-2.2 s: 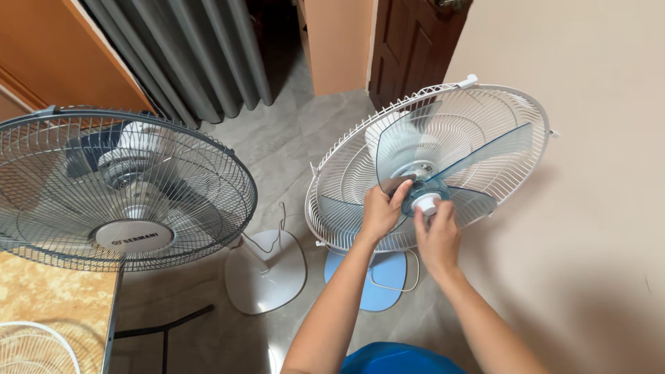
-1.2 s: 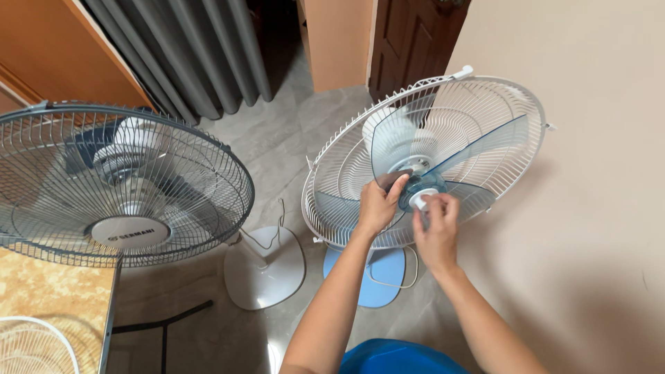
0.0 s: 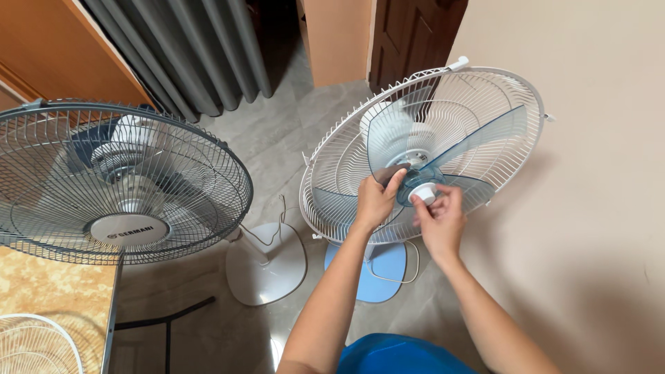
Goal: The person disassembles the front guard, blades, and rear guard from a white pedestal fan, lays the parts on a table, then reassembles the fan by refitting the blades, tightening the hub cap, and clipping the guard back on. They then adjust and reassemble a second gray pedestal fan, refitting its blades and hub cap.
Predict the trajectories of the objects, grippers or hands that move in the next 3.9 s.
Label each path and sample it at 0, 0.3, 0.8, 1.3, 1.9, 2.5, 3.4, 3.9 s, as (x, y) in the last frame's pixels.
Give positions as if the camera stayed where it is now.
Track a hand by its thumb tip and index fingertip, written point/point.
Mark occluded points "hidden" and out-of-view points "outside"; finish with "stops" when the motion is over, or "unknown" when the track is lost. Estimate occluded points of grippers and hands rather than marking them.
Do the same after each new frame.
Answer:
white hub cap: (423, 194) (422, 196) (422, 197) (423, 209) (428, 208) (341, 261) outside outside
left hand: (404, 172)/(406, 167) (403, 172)/(404, 168) (402, 172)/(404, 167) (399, 173)/(402, 168) (380, 198)/(366, 189) (361, 253)/(331, 234) outside outside
right hand: (416, 196)/(437, 187) (433, 190)/(420, 201) (415, 202)/(445, 186) (432, 202)/(419, 207) (437, 212)/(422, 207) (359, 240)/(340, 229) (180, 352)/(174, 350) (195, 345)/(196, 336)

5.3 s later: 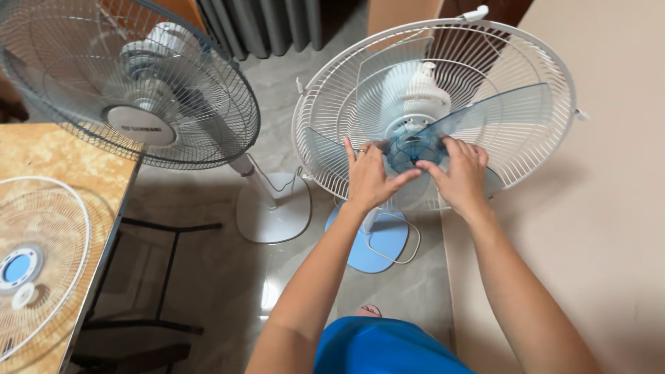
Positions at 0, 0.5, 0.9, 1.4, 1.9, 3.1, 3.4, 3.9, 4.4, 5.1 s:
translucent blue fan blades: (415, 153) (408, 154) (412, 167) (372, 188) (142, 239) (10, 272) (10, 272) (10, 272) (10, 272) hidden
white guard lock nut: (415, 126) (415, 126) (415, 126) (415, 126) (415, 126) (415, 126) (415, 126) (419, 139) (422, 142) (420, 137)
left hand: (417, 175)/(385, 142) (411, 174)/(379, 148) (413, 180)/(383, 156) (369, 199)/(343, 186) (134, 251)/(133, 260) (171, 211)/(157, 197) (294, 166)/(283, 149) (411, 136)/(400, 159) (418, 132)/(411, 160) (403, 133)/(437, 147)
right hand: (417, 164)/(441, 137) (411, 167)/(432, 141) (413, 175)/(438, 154) (384, 197)/(402, 166) (192, 228)/(193, 193) (316, 191)/(324, 183) (444, 167)/(438, 175) (437, 131)/(414, 149) (430, 136)/(424, 144) (412, 147)/(443, 142)

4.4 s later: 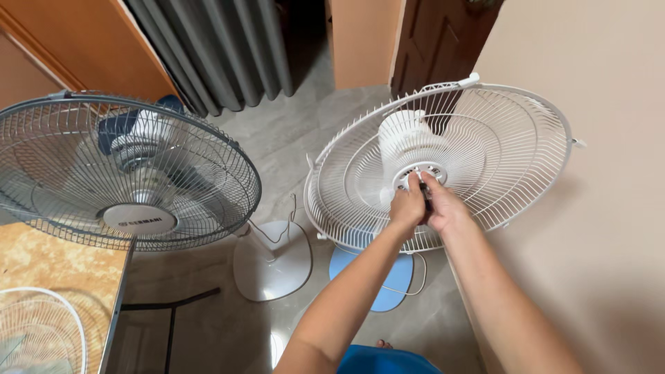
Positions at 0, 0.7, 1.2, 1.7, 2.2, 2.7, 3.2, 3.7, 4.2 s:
white guard lock nut: (422, 182) (424, 181) (427, 177) (426, 180) (424, 181) (425, 181) (437, 179) (432, 176) (431, 178)
left hand: (413, 171)/(409, 196) (401, 176)/(435, 182) (429, 181)/(436, 196) (419, 172)/(431, 190) (419, 175)/(424, 199) (422, 176)/(432, 200) (431, 179)/(440, 197) (425, 171)/(438, 196) (421, 174)/(435, 202)
right hand: (424, 172)/(418, 178) (412, 187)/(441, 179) (432, 185)/(445, 181) (419, 187)/(446, 179) (424, 189)/(429, 176) (428, 195)/(434, 175) (459, 173)/(448, 181) (447, 170)/(432, 193) (445, 170)/(435, 199)

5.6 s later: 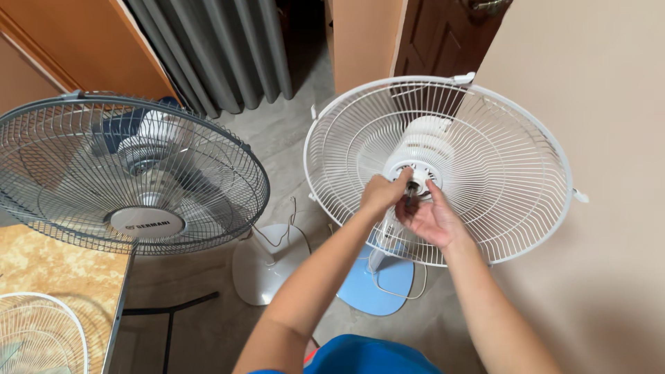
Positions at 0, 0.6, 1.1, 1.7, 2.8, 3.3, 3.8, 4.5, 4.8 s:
white guard lock nut: (417, 181) (419, 177) (420, 179) (432, 191) (454, 202) (449, 197) (451, 198) (450, 201) (446, 200)
white pedestal fan with rear guard: (426, 169) (429, 166) (432, 167) (444, 179) (464, 189) (459, 188) stops
left hand: (409, 173)/(393, 194) (410, 164)/(400, 186) (410, 168)/(418, 206) (414, 169)/(441, 206) (460, 185)/(464, 195) (445, 183)/(457, 198) (448, 185)/(450, 201) (446, 190)/(454, 207) (440, 190)/(453, 210)
right hand: (430, 178)/(404, 194) (421, 171)/(400, 185) (422, 174)/(413, 197) (413, 193)/(447, 186) (442, 194)/(457, 196) (436, 187)/(452, 194) (438, 186)/(452, 195) (438, 186)/(449, 200) (433, 188)/(454, 199)

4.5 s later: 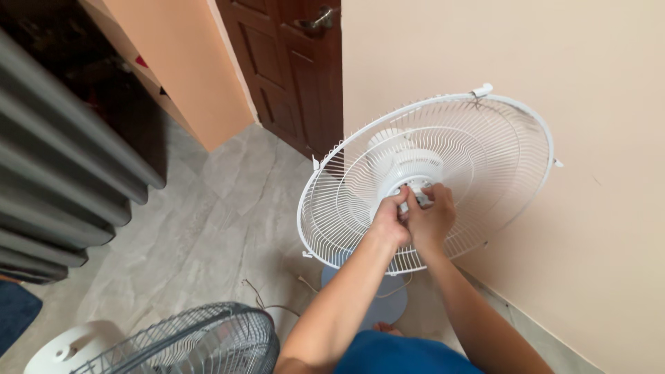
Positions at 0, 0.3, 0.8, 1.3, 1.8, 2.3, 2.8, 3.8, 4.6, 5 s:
white guard lock nut: (419, 195) (414, 196) (414, 191) (416, 196) (420, 193) (428, 197) (427, 199) (438, 197) (423, 205) (417, 203)
left hand: (404, 187)/(418, 195) (400, 190)/(419, 198) (412, 179)/(403, 210) (409, 185)/(410, 210) (411, 187)/(424, 213) (419, 189)/(427, 213) (418, 187)/(433, 214) (434, 234)/(459, 243) (402, 229)/(421, 232) (390, 226)/(405, 225)
right hand: (407, 191)/(424, 196) (402, 194)/(426, 193) (401, 193)/(422, 185) (406, 199)/(418, 188) (408, 205)/(427, 191) (425, 186)/(422, 198) (423, 188)/(422, 195) (426, 201)/(445, 188) (410, 215)/(425, 193) (411, 211)/(427, 191)

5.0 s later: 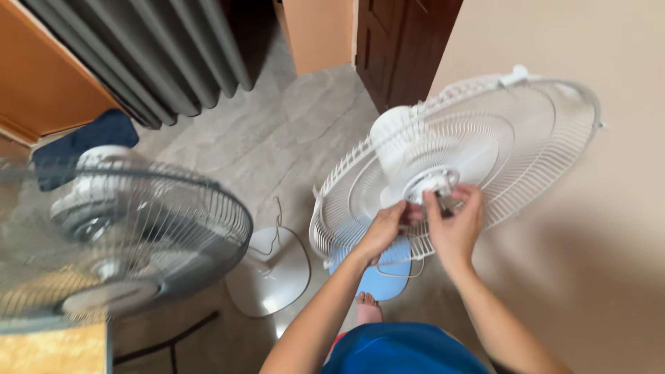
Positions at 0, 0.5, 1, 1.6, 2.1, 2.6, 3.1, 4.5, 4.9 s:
white guard lock nut: (435, 191) (428, 168) (432, 159) (423, 164) (421, 175) (418, 172) stops
left hand: (402, 202)/(420, 211) (390, 260)/(407, 260) (388, 244)/(404, 239) (405, 187)/(400, 169) (404, 180)/(402, 169) (391, 180)/(393, 171) (385, 181)/(395, 176) (399, 188)/(406, 181) (402, 189)/(402, 181)
right hand: (425, 196)/(453, 184) (417, 179)/(433, 156) (419, 164)/(437, 146) (432, 179)/(439, 158) (420, 185)/(433, 164) (405, 196)/(409, 175) (408, 195)/(414, 172) (423, 182)/(440, 162) (410, 197)/(412, 179)

